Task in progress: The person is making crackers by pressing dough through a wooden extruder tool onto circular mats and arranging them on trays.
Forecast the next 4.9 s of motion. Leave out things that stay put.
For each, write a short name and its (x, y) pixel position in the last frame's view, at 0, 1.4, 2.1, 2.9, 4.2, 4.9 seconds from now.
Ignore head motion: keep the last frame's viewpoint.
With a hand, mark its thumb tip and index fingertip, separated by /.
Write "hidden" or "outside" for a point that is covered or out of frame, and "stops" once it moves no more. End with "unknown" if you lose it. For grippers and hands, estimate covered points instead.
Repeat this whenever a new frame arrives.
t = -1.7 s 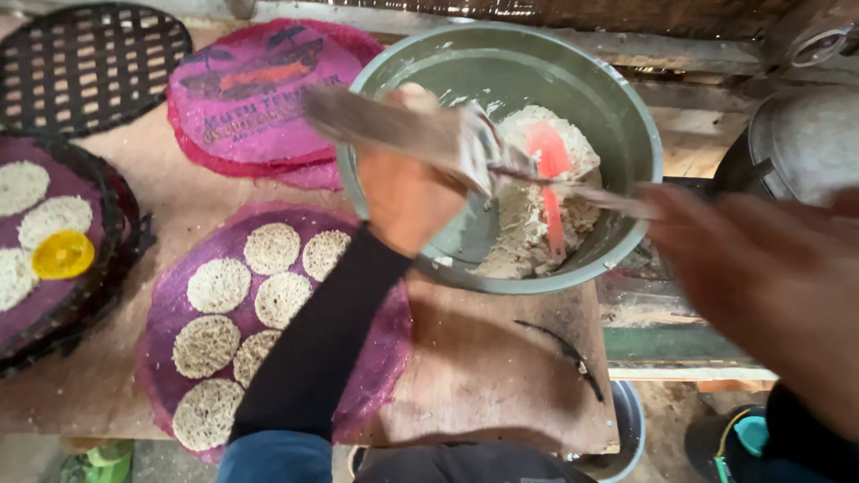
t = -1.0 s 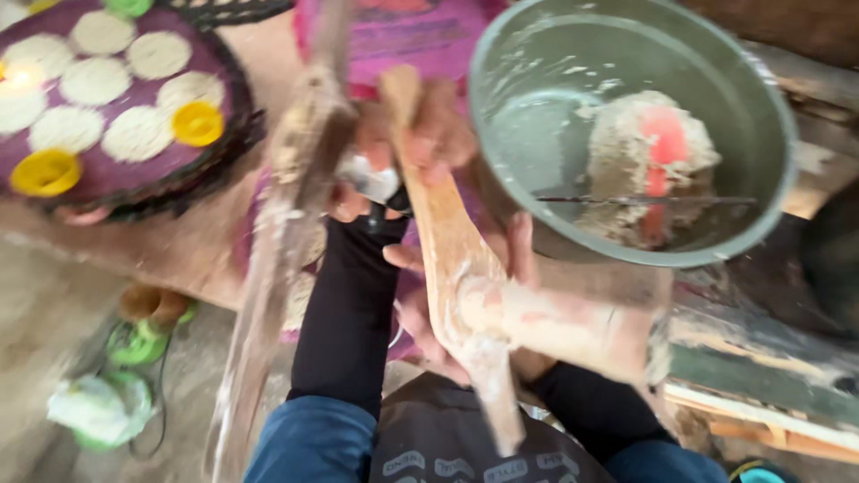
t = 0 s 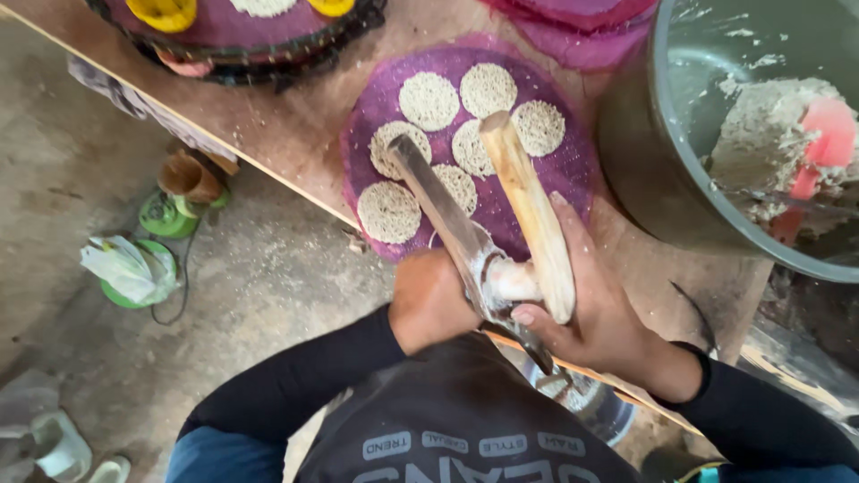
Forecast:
dark wooden extruder handle with metal barrel: (483, 275) (466, 243) (438, 224) (448, 205) (422, 207) (427, 208)
light wooden plunger with handle: (540, 241) (508, 215) (473, 206) (492, 198) (448, 155) (455, 159)
white plastic ring mold: (456, 262) (456, 262) (456, 262) (456, 262) (460, 261) (500, 225)
left hand: (503, 288)/(496, 261) (326, 123)/(355, 135) (295, 114)/(328, 131) (317, 100)/(362, 110) (477, 215)/(463, 173) (486, 216)/(471, 171)
right hand: (522, 311)/(566, 203) (592, 244)/(564, 272) (546, 248)/(553, 262) (555, 245)/(555, 245) (454, 299)/(491, 211) (521, 217)/(545, 166)

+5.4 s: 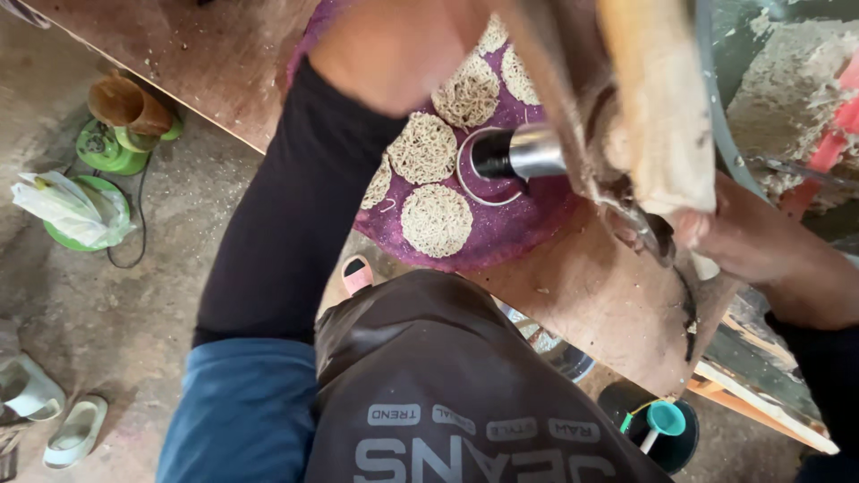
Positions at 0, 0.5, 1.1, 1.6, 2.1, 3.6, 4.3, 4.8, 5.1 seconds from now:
dark wooden extruder handle with metal barrel: (577, 148) (499, 145) (509, 147) (472, 83) (586, 125) outside outside outside outside
light wooden plunger with handle: (658, 107) (542, 126) (554, 128) (541, 102) (643, 116) outside outside outside outside
long dark metal spatula: (812, 172) (812, 172) (812, 172) (812, 172) (812, 172) (812, 172) (812, 172) (837, 154) outside
left hand: (490, 55)/(521, 25) outside/(410, 10) outside/(405, 24) unknown
right hand: (666, 213)/(620, 200) (576, 155)/(573, 202) (592, 156)/(631, 212) (573, 157)/(590, 168) (658, 193)/(612, 196) outside outside outside outside

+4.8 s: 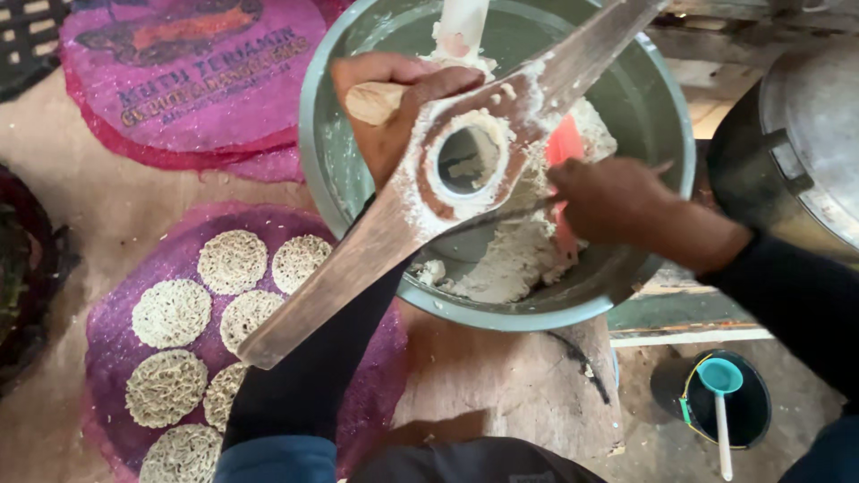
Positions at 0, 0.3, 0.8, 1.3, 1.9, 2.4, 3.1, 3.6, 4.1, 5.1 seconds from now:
dark wooden extruder handle with metal barrel: (466, 161) (463, 162) (471, 161) (479, 152) (478, 144) (495, 146) (494, 113) (502, 134) (493, 98) (216, 259)
light wooden plunger with handle: (423, 74) (413, 82) (420, 87) (425, 86) (445, 73) (480, 79) (438, 62) (466, 59) (420, 71) (429, 359)
long dark metal spatula: (537, 208) (664, 91) (641, 142) (591, 224) (627, 255) (698, 166) (660, 136) (598, 152) (580, 149) (573, 141)
left hand: (462, 86)/(419, 57) (473, 109)/(453, 91) (456, 98)/(433, 84) (452, 89)/(426, 82) (472, 104)/(440, 95) (534, 122)/(481, 102) (502, 91)/(463, 75) (515, 100)/(483, 93) (513, 101)/(472, 69) (301, 197)/(320, 125)
right hand: (576, 205)/(567, 185) (579, 121)/(568, 108) (569, 172)/(564, 162) (588, 243)/(569, 234) (668, 277)/(642, 255) (789, 199)/(779, 169) (804, 244)/(800, 206) (727, 210)/(690, 182) (646, 221)/(647, 201) (594, 271)/(555, 193)

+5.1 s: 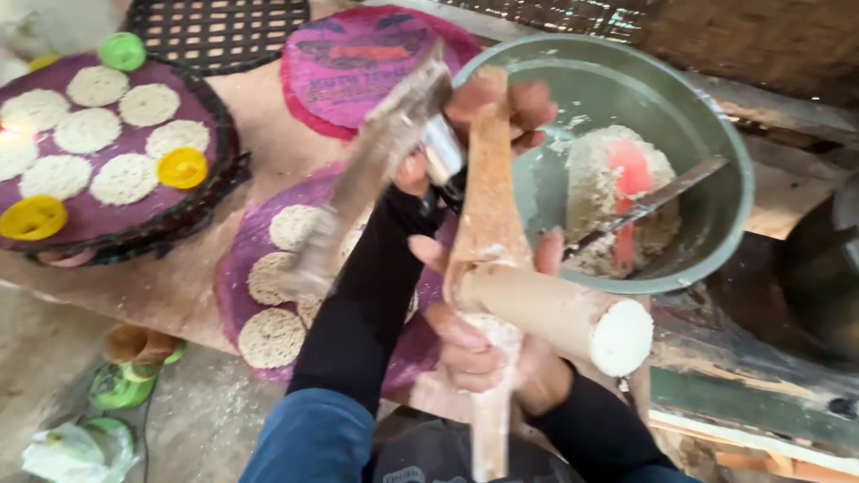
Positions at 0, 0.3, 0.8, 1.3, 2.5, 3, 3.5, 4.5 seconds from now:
dark wooden extruder handle with metal barrel: (396, 148) (358, 193) (376, 339) (399, 242) (473, 249) (479, 252) (442, 285) (384, 282)
light wooden plunger with handle: (497, 282) (657, 248) (483, 305) (497, 232) (539, 255) (554, 245) (513, 249) (415, 267)
left hand: (464, 115)/(483, 86) (421, 225)/(410, 181) (401, 380)/(395, 324) (408, 276)/(397, 202) (360, 212)/(350, 173) (307, 111)/(386, 99) (330, 144)/(379, 152) (292, 175)/(327, 194)
right hand: (641, 237)/(617, 197) (665, 279)/(610, 214) (446, 424)/(474, 289) (489, 335)/(441, 277) (542, 341)/(512, 292) (563, 330)/(536, 306) (585, 342)/(552, 343) (468, 319)/(473, 345)

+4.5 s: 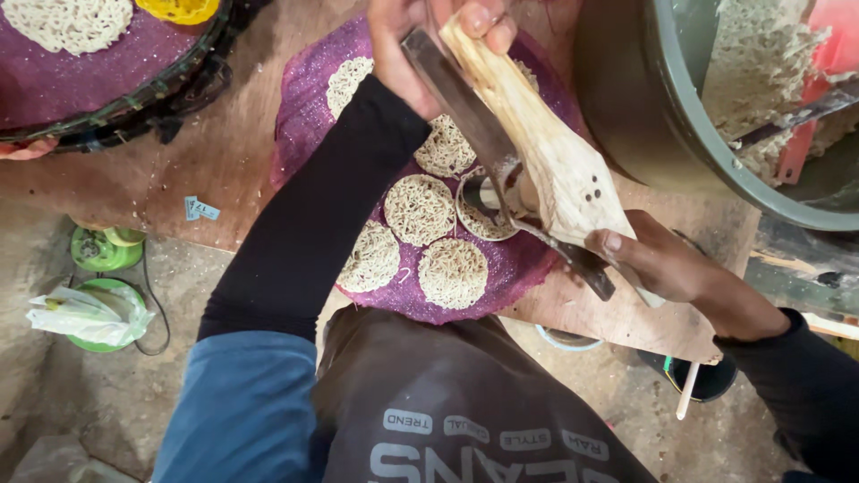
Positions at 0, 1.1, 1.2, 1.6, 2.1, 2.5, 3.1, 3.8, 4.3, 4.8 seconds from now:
dark wooden extruder handle with metal barrel: (510, 181) (554, 164) (524, 121) (381, 162) (335, 160) (233, 204) outside outside (185, 250) (670, 194)
light wooden plunger with handle: (564, 168) (648, 165) (631, 137) (453, 100) (385, 82) (147, 114) outside outside (322, 199) (809, 285)
white plastic ring mold: (489, 205) (489, 205) (489, 205) (486, 217) (486, 219) (546, 145) (450, 389) stops
small blue tag: (208, 211) (208, 211) (208, 211) (208, 211) (208, 211) (182, 212) (145, 213) (175, 194) (163, 221) (150, 251)
left hand: outside/(449, 26) (533, 186)/(552, 132) (526, 171)/(524, 127) (451, 149)/(425, 91) (404, 151)/(373, 107) (254, 162)/(244, 155) outside outside (302, 250)/(233, 177) (537, 370)/(532, 325)
right hand: (610, 239)/(580, 253) (622, 230)/(606, 178) (556, 234)/(569, 169) (479, 249)/(488, 173) (482, 255)/(491, 179) (520, 181)/(558, 118) (240, 212)/(208, 201) (238, 187)/(186, 175) (513, 290)/(435, 205) (690, 391)/(649, 294)

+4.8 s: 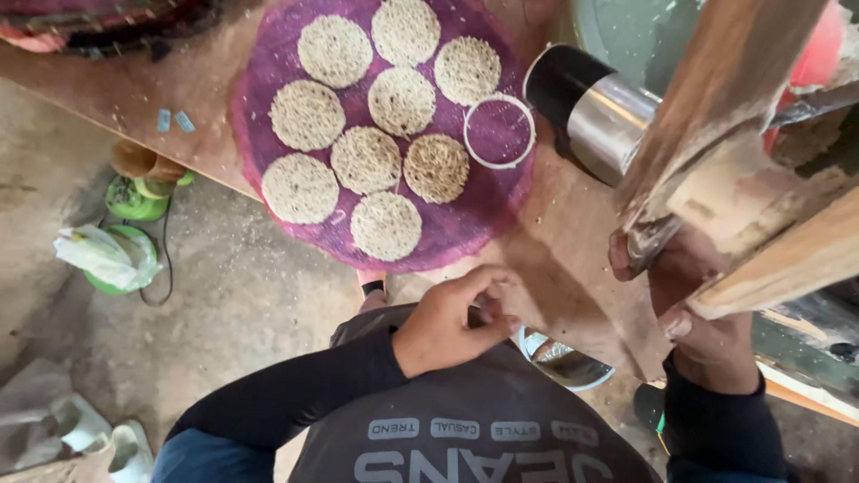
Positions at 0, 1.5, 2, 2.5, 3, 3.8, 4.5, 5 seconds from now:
dark wooden extruder handle with metal barrel: (658, 148) (522, 128) (522, 153) (458, 234) (429, 226) (393, 212) (393, 207) (382, 202)
light wooden plunger with handle: (778, 235) (624, 115) (598, 144) (514, 202) (465, 195) (456, 202) (458, 200) (462, 193)
round purple mesh mat with crackers: (383, 127) (381, 158) (362, 186) (377, 198) stops
left hand: (516, 314)/(518, 268) (437, 267)/(452, 248) (359, 261)/(309, 221) (210, 106)/(290, 129) (231, 136)/(270, 158) (238, 131)/(265, 156) (254, 134)/(284, 165) (458, 248)/(448, 172)
right hand: (659, 333)/(632, 254) (597, 290)/(575, 230) (602, 286)/(566, 240) (606, 216)/(548, 236) (549, 198)/(541, 231) (526, 211)/(580, 242) (528, 215)/(571, 230) (558, 224)/(551, 255)

